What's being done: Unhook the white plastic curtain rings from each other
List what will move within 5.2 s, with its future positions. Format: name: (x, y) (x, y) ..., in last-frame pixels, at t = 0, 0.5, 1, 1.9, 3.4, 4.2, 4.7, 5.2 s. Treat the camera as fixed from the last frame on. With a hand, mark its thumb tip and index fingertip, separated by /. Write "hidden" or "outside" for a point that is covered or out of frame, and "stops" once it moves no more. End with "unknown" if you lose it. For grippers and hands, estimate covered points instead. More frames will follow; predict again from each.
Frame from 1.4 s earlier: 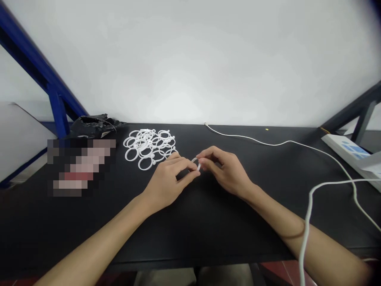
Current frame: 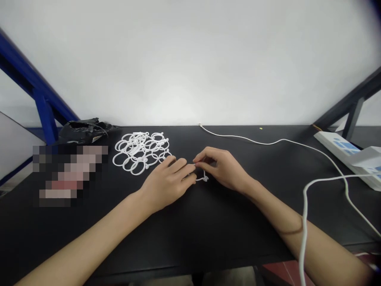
white plastic curtain ring: (199, 173) (191, 162) (184, 152) (138, 144) (133, 142) (133, 142) (133, 142) (139, 139)
left hand: (192, 177)/(193, 177) (198, 170)/(194, 171) (185, 157)/(184, 159) (145, 138)/(148, 140) (192, 174)/(196, 169) (191, 175)/(196, 169) (192, 175)/(196, 169) (141, 134)/(143, 132)
right hand: (197, 162)/(196, 162) (196, 155)/(195, 160) (195, 153)/(194, 146) (201, 154)/(200, 150) (203, 159)/(203, 152) stops

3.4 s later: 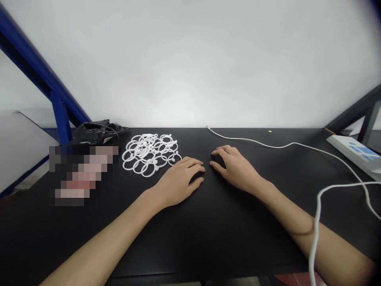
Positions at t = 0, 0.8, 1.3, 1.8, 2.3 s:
white plastic curtain ring: (144, 145) (144, 145) (144, 145) (149, 141) (150, 135)
left hand: (202, 178)/(206, 172) (202, 178)/(206, 172) (202, 179)/(206, 172) (151, 136)/(152, 134) (152, 135)/(148, 135)

